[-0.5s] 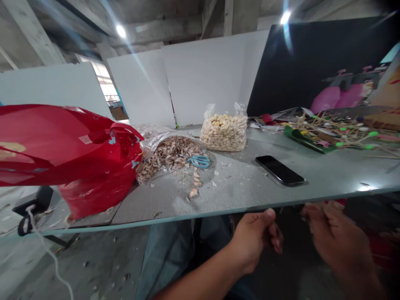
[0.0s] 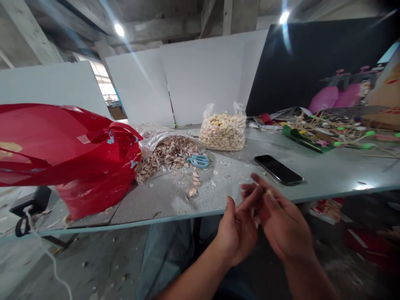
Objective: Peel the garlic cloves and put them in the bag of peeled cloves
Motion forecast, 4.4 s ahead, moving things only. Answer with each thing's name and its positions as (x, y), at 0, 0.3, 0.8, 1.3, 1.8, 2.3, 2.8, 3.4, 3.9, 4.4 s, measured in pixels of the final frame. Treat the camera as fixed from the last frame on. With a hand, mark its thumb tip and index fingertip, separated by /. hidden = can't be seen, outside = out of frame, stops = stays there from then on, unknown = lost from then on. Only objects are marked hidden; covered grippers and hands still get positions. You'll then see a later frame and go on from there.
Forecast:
left hand: (230, 194)/(262, 189) (235, 201)/(239, 182) (216, 196)/(224, 187) (205, 190)/(213, 176) (208, 193)/(225, 187) (183, 182)/(207, 170) (168, 172)/(172, 184) (188, 159)/(187, 162) (183, 158)/(182, 153) (180, 159)/(178, 156)
right hand: (266, 191)/(257, 176) (239, 179)/(232, 191) (222, 162)/(215, 184) (205, 171)/(200, 176) (230, 163)/(228, 188) (302, 181)/(237, 166) (222, 175)/(216, 178) (192, 175)/(195, 173) (180, 157)/(178, 152) (179, 161)/(179, 156)

